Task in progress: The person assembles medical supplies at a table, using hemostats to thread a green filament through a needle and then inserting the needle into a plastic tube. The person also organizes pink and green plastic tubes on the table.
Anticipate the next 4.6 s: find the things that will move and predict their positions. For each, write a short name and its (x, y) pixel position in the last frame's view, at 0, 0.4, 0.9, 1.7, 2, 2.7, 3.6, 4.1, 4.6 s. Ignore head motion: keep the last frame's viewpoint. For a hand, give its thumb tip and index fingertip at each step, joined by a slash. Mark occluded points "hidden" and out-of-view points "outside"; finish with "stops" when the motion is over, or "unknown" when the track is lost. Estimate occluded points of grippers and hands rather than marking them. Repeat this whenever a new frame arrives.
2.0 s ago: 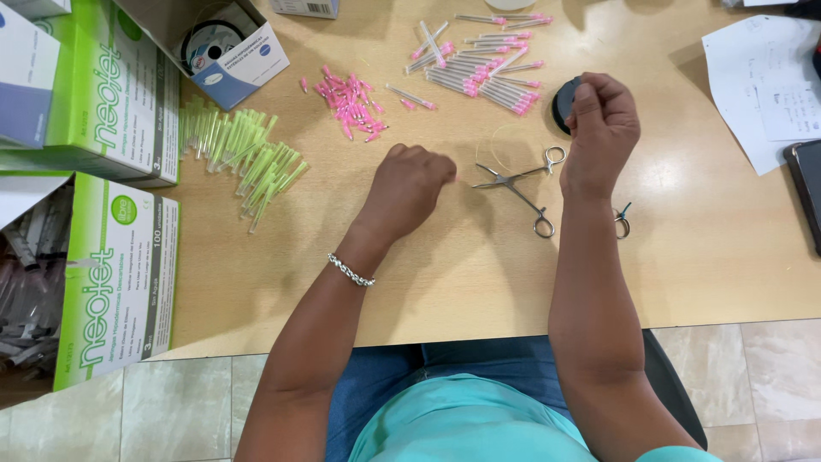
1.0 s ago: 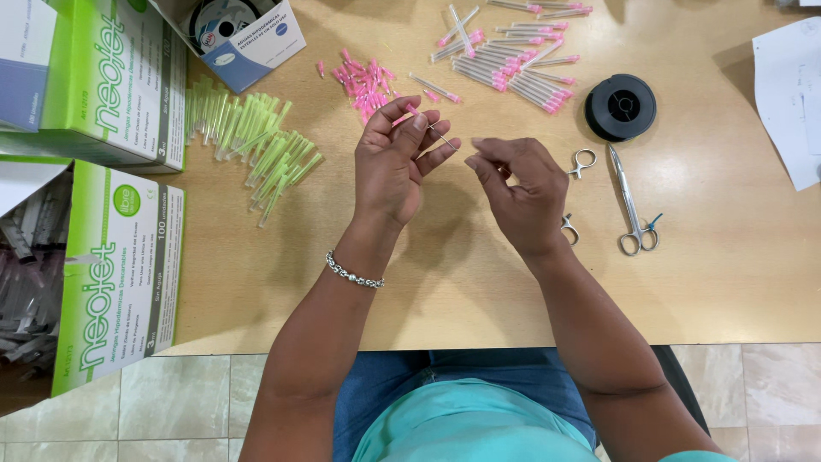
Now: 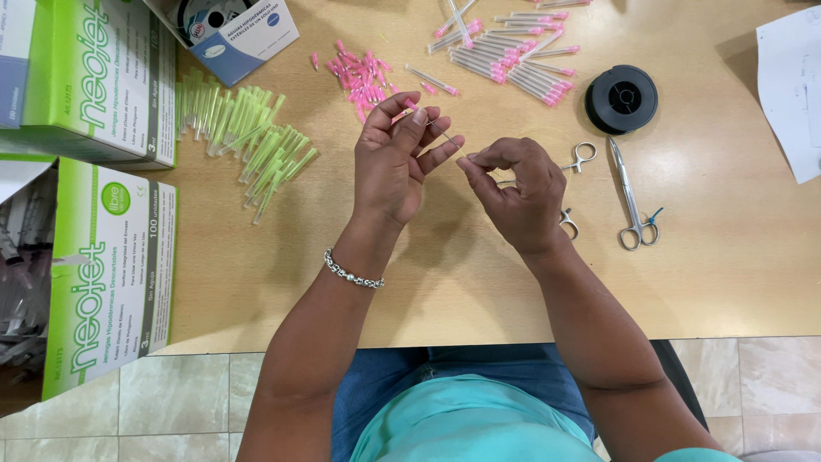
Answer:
needle with pink hub: (428, 123) (425, 123) (439, 127) (469, 153) (481, 169) (477, 174) stops
thin yellow-green filament: hidden hidden hidden (482, 192) (508, 147) (495, 234) (479, 250) (584, 97) (595, 117)
left hand: (420, 113)/(415, 98) (409, 109)/(404, 93) (431, 116)/(419, 95) (468, 142)/(462, 127) (484, 164)/(484, 146) stops
right hand: (465, 156)/(483, 160) (460, 161)/(484, 146) (463, 158)/(481, 143) (472, 148)/(492, 128) (541, 114)/(540, 117) (524, 116)/(521, 116) (500, 126)/(505, 127) (526, 109)/(531, 112) (492, 132)/(499, 131)

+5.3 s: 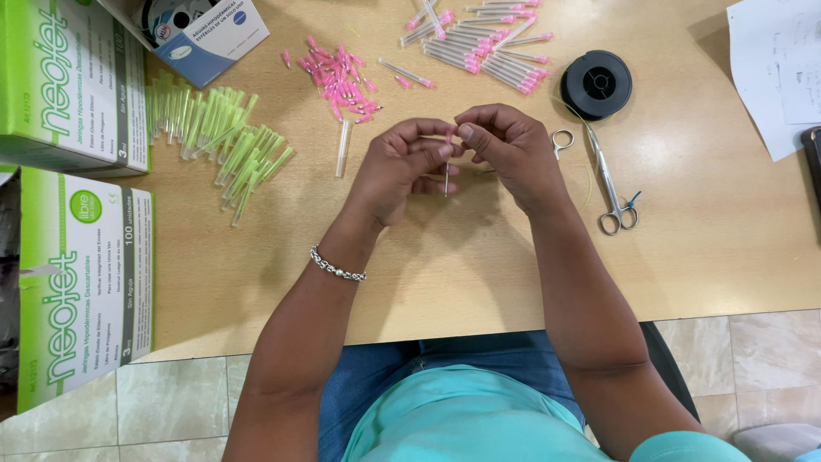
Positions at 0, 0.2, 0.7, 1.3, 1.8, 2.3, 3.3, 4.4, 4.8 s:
needle with pink hub: (448, 163) (375, 116) (356, 105) (398, 122) (409, 127) (427, 137) (421, 129) (420, 103) (387, 83)
thin yellow-green filament: (562, 107) (502, 79) (343, 7) (374, 19) (400, 29) (414, 52) (432, 59) (395, 59) (416, 64)
curved steel hemostat: (526, 168) (526, 168) (526, 168) (526, 168) (526, 168) (526, 168) (526, 168) (477, 198) (414, 187)
left hand: (450, 147)/(449, 129) (368, 96)/(360, 84) (339, 86)/(326, 73) (390, 104)/(385, 85) (401, 110)/(398, 92) (421, 121)/(419, 100) (419, 121)/(416, 106) (394, 106)/(385, 105) (364, 93)/(354, 95)
right hand: (459, 132)/(461, 123) (475, 209)/(451, 188) (500, 169)/(510, 132) (545, 102)/(548, 95) (484, 108)/(480, 101) (446, 156)/(432, 152) (531, 217)/(520, 178) (515, 222)/(515, 188) (415, 238)/(422, 209)

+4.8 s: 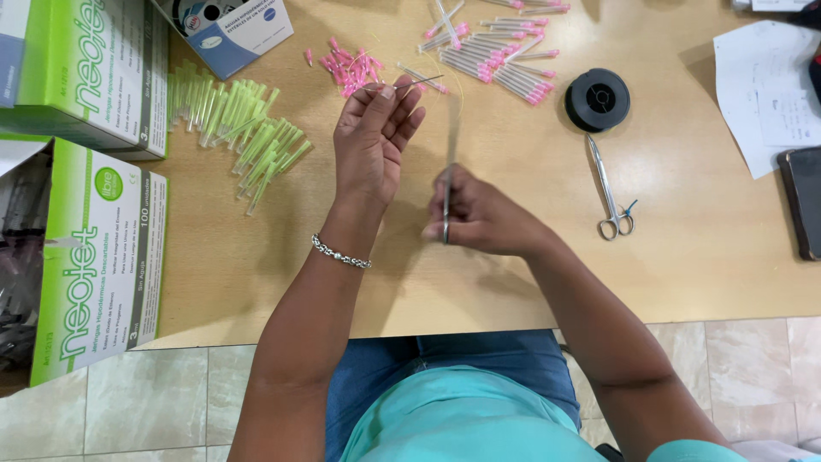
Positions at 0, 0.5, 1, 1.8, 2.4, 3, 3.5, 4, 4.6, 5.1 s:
needle with pink hub: (414, 83) (414, 80) (424, 87) (435, 85) (440, 95) (440, 91) (442, 91) (442, 93) (438, 102) (438, 106)
thin yellow-green filament: (443, 67) (442, 72) (447, 66) (438, 60) (427, 56) (425, 55) (423, 54) (420, 55) (413, 58) (412, 58)
curved steel hemostat: (450, 173) (421, 153) (428, 145) (433, 139) (434, 143) (435, 142) (436, 144) (436, 144) (439, 152) (440, 154)
left hand: (392, 91)/(381, 93) (387, 86)/(382, 89) (397, 92)/(391, 95) (407, 92)/(409, 93) (418, 97)/(418, 101) (419, 95)/(419, 102) (420, 95)/(420, 104) (420, 95)/(423, 101) (418, 104)/(423, 110) (416, 106)/(422, 114)
right hand: (432, 231)/(440, 204) (408, 201)/(407, 199) (412, 188)/(411, 192) (412, 178)/(418, 188) (416, 188)/(423, 190) (417, 188)/(425, 190) (417, 188)/(429, 193) (418, 186)/(432, 196) (429, 197)/(438, 215) (424, 201)/(435, 215)

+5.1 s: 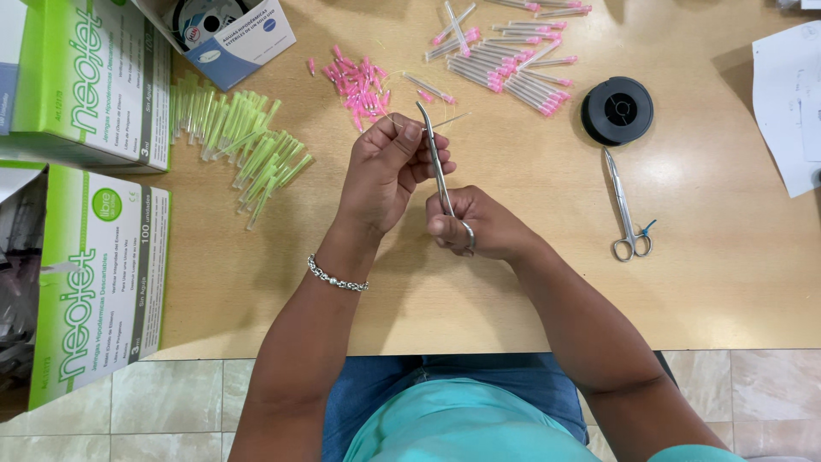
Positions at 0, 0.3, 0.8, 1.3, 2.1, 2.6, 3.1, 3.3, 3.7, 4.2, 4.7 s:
needle with pink hub: (439, 124) (437, 124) (402, 89) (448, 111) (501, 136) (495, 148) (506, 142) (512, 143) (505, 141) (511, 143) (511, 138)
thin yellow-green filament: (410, 74) (413, 77) (438, 100) (428, 86) (430, 89) (425, 89) (430, 92) (432, 93) (430, 91) (435, 96) (449, 99)
curved steel hemostat: (440, 175) (439, 175) (449, 208) (457, 217) stops
left hand: (415, 125)/(422, 132) (415, 127)/(423, 132) (376, 102)/(387, 103) (420, 119)/(429, 117) (473, 153)/(472, 147) (476, 157)/(472, 145) (489, 164)/(485, 152) (492, 167)/(490, 156) (480, 160)/(480, 152) (487, 167)/(487, 161) (469, 153)/(457, 177)
right hand: (423, 222)/(436, 236) (429, 224)/(442, 238) (474, 253)/(472, 187) (489, 253)/(483, 199) (484, 145)/(488, 140) (483, 143)/(486, 142) (501, 141)/(498, 145) (507, 142)/(504, 146) (501, 141)/(499, 144) (503, 143)/(498, 151) (511, 137)/(511, 142)

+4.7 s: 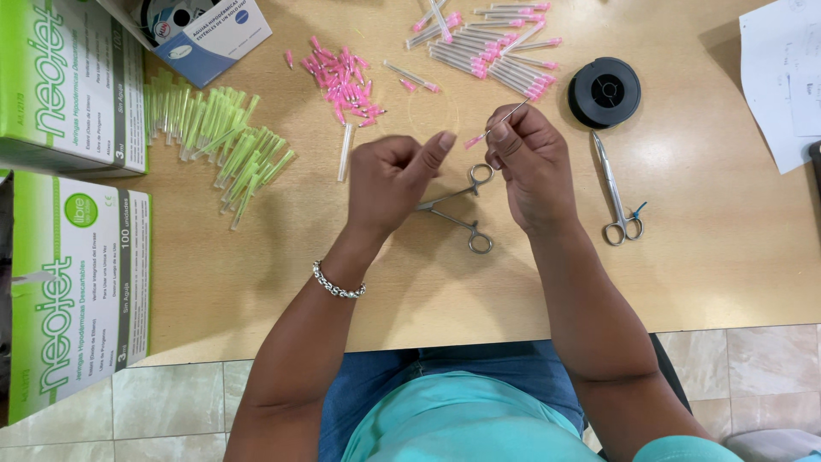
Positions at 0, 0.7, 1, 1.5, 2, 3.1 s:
needle with pink hub: (495, 124) (488, 136) (492, 136) (457, 106) (412, 72) (444, 95)
thin yellow-green filament: (430, 87) (447, 106) (446, 114) (452, 113) (458, 113) (470, 121)
curved steel hemostat: (448, 209) (448, 209) (448, 209) (448, 209) (451, 215) (467, 165)
left hand: (452, 141)/(441, 167) (467, 154)/(470, 158) (470, 158)/(471, 162) (444, 133)/(449, 132) (404, 112)/(405, 101) (421, 121)/(425, 111)
right hand: (495, 124)/(495, 128) (479, 140)/(477, 146) (487, 135)/(483, 142) (474, 151)/(473, 135) (497, 236)/(482, 196) (462, 231)/(475, 194)

